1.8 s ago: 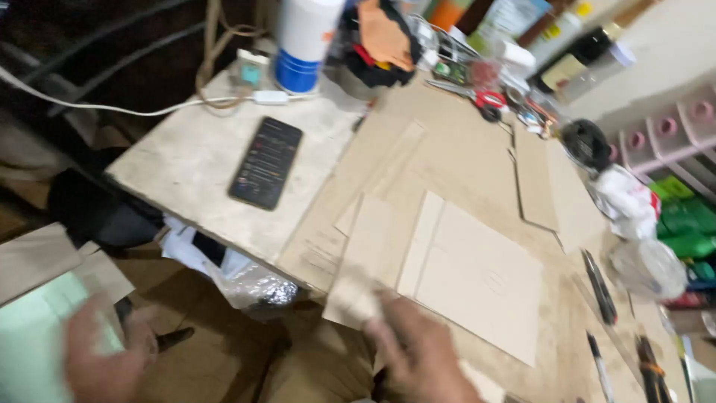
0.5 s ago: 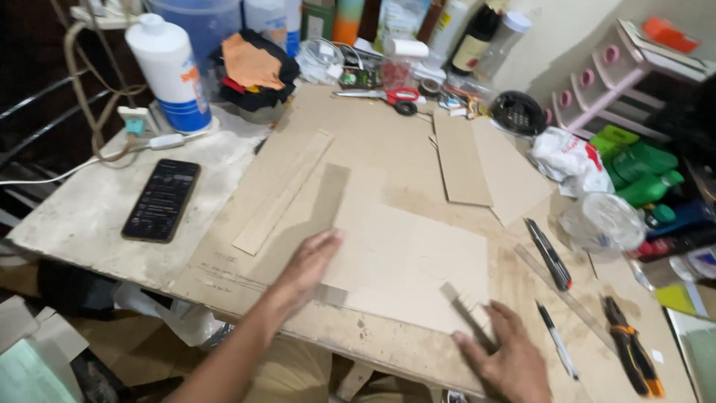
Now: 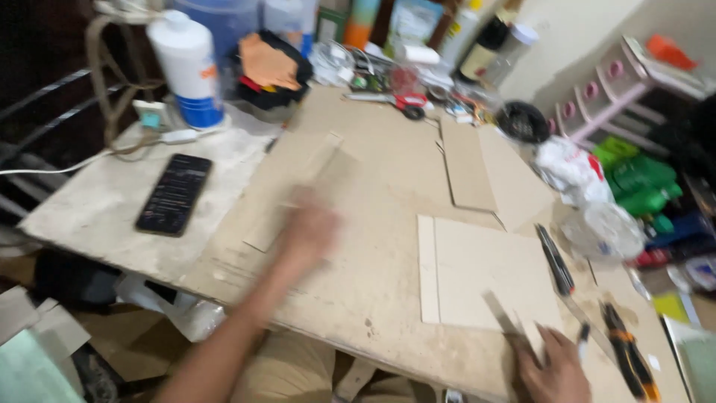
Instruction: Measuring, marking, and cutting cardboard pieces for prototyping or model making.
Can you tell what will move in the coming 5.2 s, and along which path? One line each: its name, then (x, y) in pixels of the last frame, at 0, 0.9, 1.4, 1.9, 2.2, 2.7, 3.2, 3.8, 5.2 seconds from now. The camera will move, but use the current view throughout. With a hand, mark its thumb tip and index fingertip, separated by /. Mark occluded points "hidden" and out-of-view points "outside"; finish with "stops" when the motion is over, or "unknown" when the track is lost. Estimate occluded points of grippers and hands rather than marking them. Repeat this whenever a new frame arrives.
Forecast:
cardboard measuring strip with pen marks: (533, 336) (512, 254) (488, 237) (520, 308) (523, 332) (430, 315) (450, 323) (453, 315) (444, 301)
medium plain cardboard rectangle: (467, 165) (467, 165) (468, 171) (462, 253) (457, 287) (383, 267) (319, 243) (301, 243) (307, 236)
short wide cardboard strip: (330, 196) (329, 248) (340, 253) (359, 252) stops
large cardboard sheet with circled number: (494, 274) (485, 251) stops
large cardboard sheet with circled number: (427, 269) (424, 241) stops
left hand: (330, 220)/(329, 225) (322, 268)/(315, 274) (330, 267)/(300, 230) (366, 325)/(367, 299) (372, 323)/(366, 285) (360, 310)/(327, 251) (293, 289)/(287, 256) (272, 284)/(267, 255) (280, 272)/(278, 248)
right hand: (521, 347)/(537, 324) (495, 249)/(519, 248) (457, 199)/(503, 189) (499, 264)/(496, 280) (500, 321)/(491, 329) (402, 323)/(391, 310) (408, 318)/(403, 295) (381, 314)/(377, 297) (384, 308)/(376, 292)

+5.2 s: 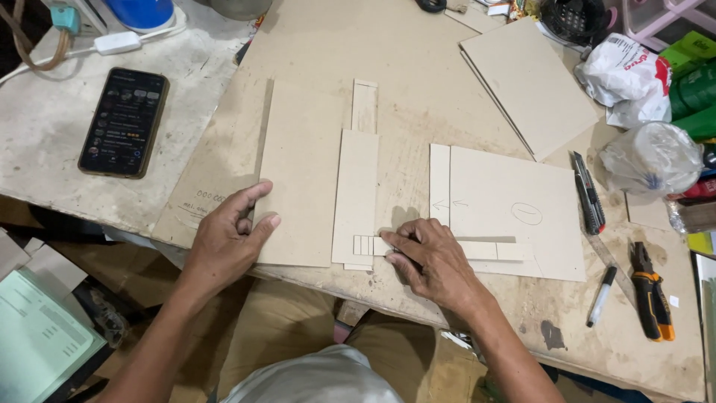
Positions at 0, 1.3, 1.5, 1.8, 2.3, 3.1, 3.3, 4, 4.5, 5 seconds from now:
cardboard measuring strip with pen marks: (461, 250) (464, 255) (529, 252) (616, 347) (587, 294) (577, 302) (575, 301) (555, 320) (500, 310) (489, 291)
medium plain cardboard rectangle: (299, 174) (294, 158) (251, 161) (242, 169) (223, 193) stops
short wide cardboard strip: (356, 196) (356, 196) (356, 196) (356, 196) (356, 196) (362, 198) (361, 199) (349, 184) (310, 174) (359, 180)
long narrow cardboard strip: (365, 106) (365, 106) (365, 106) (365, 106) (365, 106) (364, 104) (364, 104) (349, 77) (293, 56) (328, 61)
large cardboard sheet with circled number: (516, 209) (516, 209) (516, 209) (528, 210) (505, 214) (500, 220) (501, 220) (470, 236) (428, 227) (413, 223)
large cardboard sheet with circled number: (440, 188) (440, 188) (440, 188) (440, 188) (440, 188) (430, 192) (429, 195) (399, 198) (380, 147) hidden
left hand: (268, 220)/(264, 190) (266, 216)/(253, 187) (219, 219)/(205, 192) (221, 232)/(190, 195) (383, 230)/(328, 155) (377, 232)/(339, 168) (377, 233)/(338, 165) (365, 205)/(327, 165) (327, 193)/(295, 161) (374, 200)/(352, 175)
right hand: (391, 257)/(382, 238) (395, 258)/(388, 235) (501, 230)/(512, 206) (528, 235)/(579, 229) (531, 245)/(596, 231) (531, 248)/(582, 246) (531, 247)/(585, 242) (519, 284)/(524, 306) (464, 291)/(480, 306) (483, 257)/(478, 274)

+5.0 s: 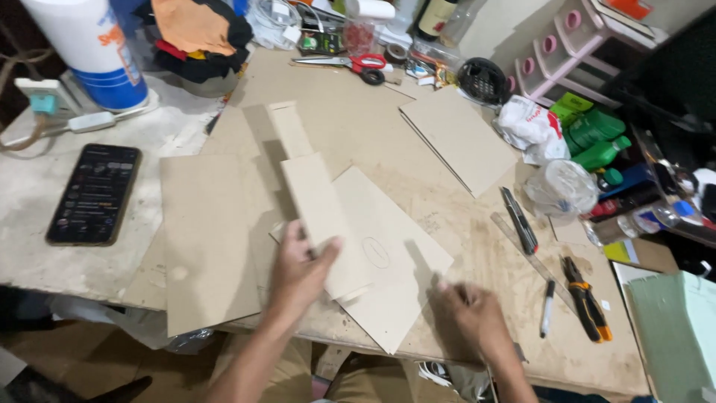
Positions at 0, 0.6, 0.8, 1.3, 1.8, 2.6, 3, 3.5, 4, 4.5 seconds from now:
cardboard measuring strip with pen marks: (450, 313) (523, 315) (504, 335) (440, 289) (424, 293) (417, 286) (392, 293) (401, 325) (304, 322) hidden
medium plain cardboard rectangle: (209, 241) (209, 241) (209, 241) (209, 241) (227, 196) (237, 172) (285, 200) (245, 210) (8, 213) (113, 218)
short wide cardboard strip: (324, 224) (465, 231) (451, 247) (409, 246) (412, 237) stops
long narrow cardboard strip: (290, 130) (416, 170) (419, 179) (401, 173) stops
large cardboard sheet with circled number: (375, 257) (347, 245) (329, 238) (305, 222) (312, 222) (312, 222) (319, 224) (321, 244) (192, 240) (169, 221)
left hand: (339, 241)/(318, 221) (437, 294)/(439, 252) (377, 334)/(394, 314) (354, 311)/(367, 291) (218, 252)/(149, 216) (175, 217)/(165, 215) (222, 227)/(227, 216) (188, 250)/(195, 230) (3, 269)/(21, 251) (89, 278)/(91, 261)
right hand: (439, 283)/(439, 300) (498, 260)/(499, 253) (474, 284)/(473, 274) (420, 280)/(426, 266) (392, 289)/(429, 274) (397, 285)/(425, 270) (375, 284)/(374, 267) (376, 290)/(377, 277) (256, 286)/(259, 288) (361, 263)/(352, 275)

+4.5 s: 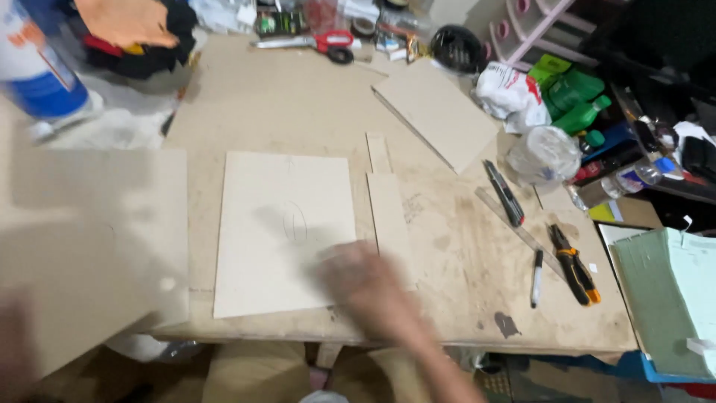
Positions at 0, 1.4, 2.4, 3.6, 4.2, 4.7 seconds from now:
cardboard measuring strip with pen marks: hidden (449, 292) (401, 171) (469, 281) (468, 279) (471, 270)
medium plain cardboard rectangle: (56, 246) (276, 205) (275, 207) (332, 213) (343, 214) (349, 211)
left hand: (53, 306)/(55, 286) (277, 235)/(228, 199) (275, 237)/(226, 202) (336, 252)/(286, 205) (348, 250)/(307, 209) (347, 255)/(319, 227)
right hand: (340, 260)/(333, 272) (388, 294)/(389, 250) (391, 163)/(386, 166) (433, 281)/(427, 256) (423, 275)/(416, 258) (418, 279)/(409, 264)

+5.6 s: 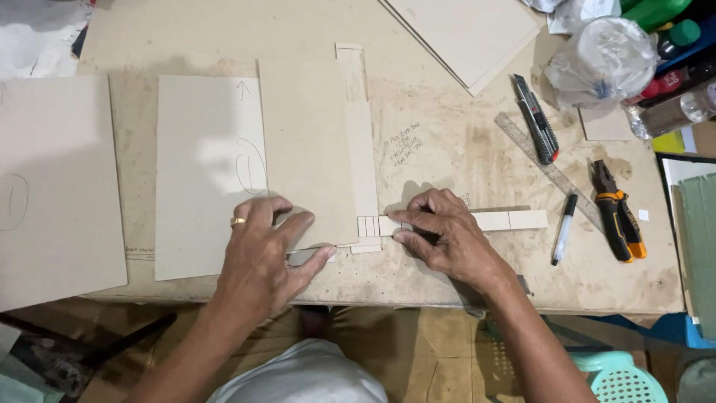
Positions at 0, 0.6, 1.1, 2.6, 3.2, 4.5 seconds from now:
left hand: (325, 253)/(311, 224) (336, 250)/(327, 216) (336, 250)/(323, 216) (338, 249)/(316, 228) (338, 247)/(325, 235) (345, 254)/(331, 220)

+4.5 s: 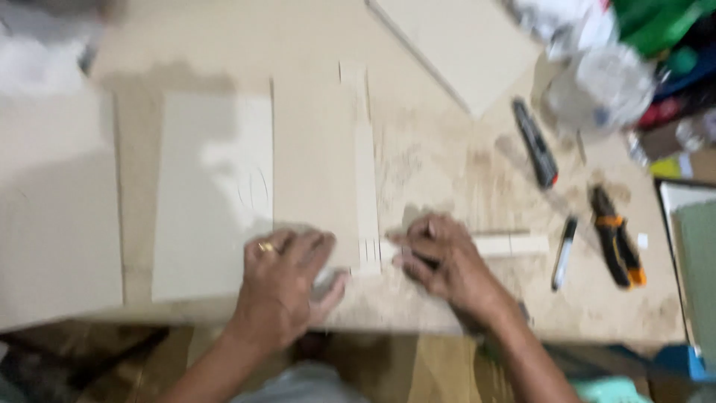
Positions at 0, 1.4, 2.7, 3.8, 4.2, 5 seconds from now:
cardboard measuring strip with pen marks: (470, 245) (447, 120) stops
left hand: (343, 274)/(331, 239) (343, 263)/(354, 147) (345, 273)/(351, 137) (345, 275)/(355, 144) stops
right hand: (395, 260)/(387, 237) (385, 139)/(376, 121) stops

